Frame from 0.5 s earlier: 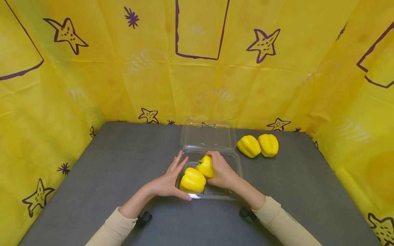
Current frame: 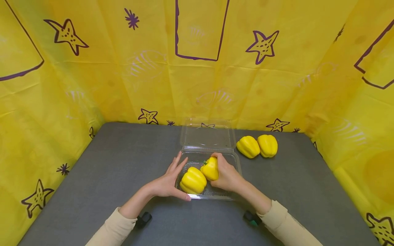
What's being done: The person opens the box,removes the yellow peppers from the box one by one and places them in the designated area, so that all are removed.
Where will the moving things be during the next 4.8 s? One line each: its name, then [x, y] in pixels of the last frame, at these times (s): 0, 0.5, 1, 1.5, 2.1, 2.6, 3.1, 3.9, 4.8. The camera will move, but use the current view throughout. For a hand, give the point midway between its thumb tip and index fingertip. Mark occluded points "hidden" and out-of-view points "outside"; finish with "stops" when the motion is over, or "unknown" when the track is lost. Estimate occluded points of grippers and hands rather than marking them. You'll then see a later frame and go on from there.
yellow bell pepper: [211, 168] [216, 168] [223, 167] [231, 165] [247, 160] [263, 157] [278, 155] [292, 152] [289, 151]
right hand: [210, 170] [215, 169] [220, 168] [229, 166] [245, 160] [262, 155] [276, 153] [292, 150] [290, 150]

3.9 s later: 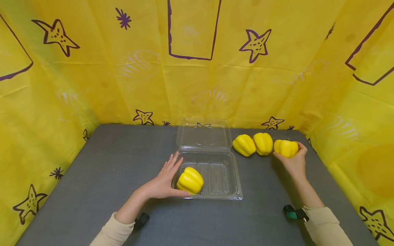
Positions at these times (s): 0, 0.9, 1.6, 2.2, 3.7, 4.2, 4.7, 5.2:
right hand: [287, 147] [285, 147] [283, 147] [284, 148] [246, 141] [226, 151] [213, 160] [201, 170]

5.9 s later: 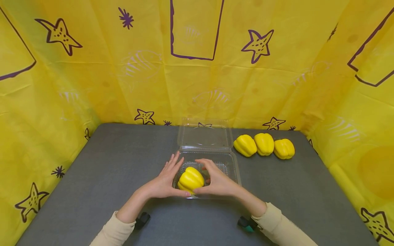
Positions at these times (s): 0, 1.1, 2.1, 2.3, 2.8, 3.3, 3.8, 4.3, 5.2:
yellow bell pepper: [191, 180] [191, 179] [196, 179] [198, 177] [206, 170] [217, 163] [234, 159] [249, 156] [275, 153]
right hand: [192, 177] [188, 179] [192, 178] [195, 176] [204, 169] [216, 162] [234, 157] [250, 154] [278, 151]

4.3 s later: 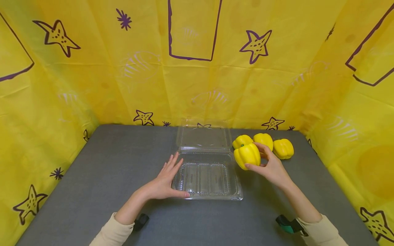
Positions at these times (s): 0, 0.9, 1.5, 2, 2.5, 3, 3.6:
yellow bell pepper: [247, 156] [274, 153] [290, 152] [301, 152] [310, 154] [307, 158] hidden
right hand: [249, 154] [277, 151] [294, 150] [306, 151] [314, 153] [312, 156] unknown

